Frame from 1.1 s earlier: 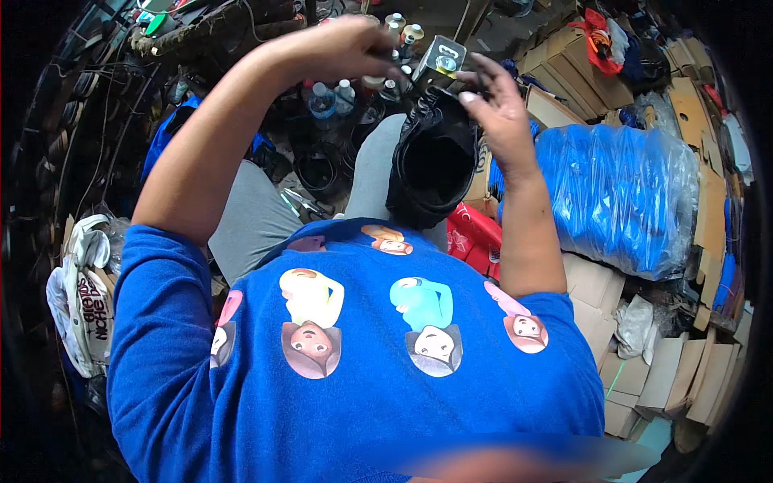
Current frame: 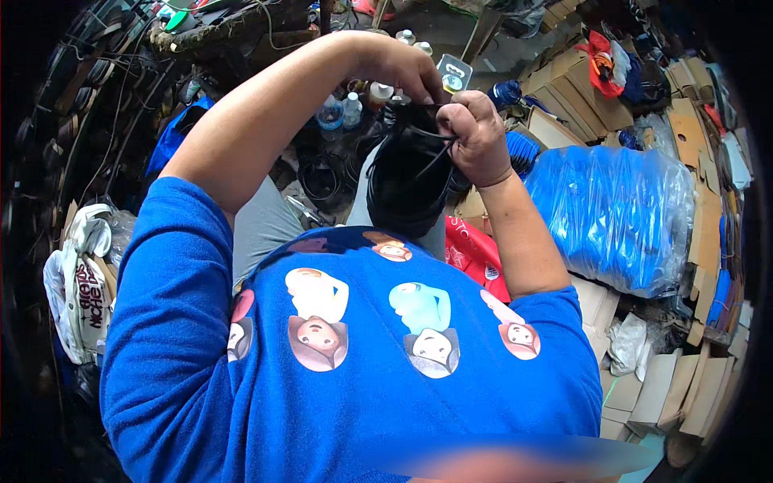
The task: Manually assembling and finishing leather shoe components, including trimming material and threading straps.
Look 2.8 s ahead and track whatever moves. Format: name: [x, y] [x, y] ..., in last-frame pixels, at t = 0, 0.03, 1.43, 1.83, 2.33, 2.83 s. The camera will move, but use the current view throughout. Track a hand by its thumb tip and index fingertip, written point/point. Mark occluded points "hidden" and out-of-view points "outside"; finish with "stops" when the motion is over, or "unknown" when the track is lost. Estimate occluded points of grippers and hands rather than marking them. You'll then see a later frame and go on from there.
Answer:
black leather boot: [411, 171] [410, 171] [424, 168] [421, 176] [418, 178] [425, 178]
black shoelace: [432, 138] [432, 137] [444, 139] [425, 129] [429, 124] [438, 121]
left hand: [426, 108]/[434, 109] [427, 107]/[432, 107] [405, 147]/[392, 123] [409, 159]/[402, 146] [446, 91]/[455, 77] [416, 136]/[426, 116]
right hand: [445, 124]/[441, 114] [446, 124]/[443, 114] [482, 174]/[483, 175] [436, 129]/[425, 119] [440, 124]/[426, 133] [450, 122]/[443, 121]

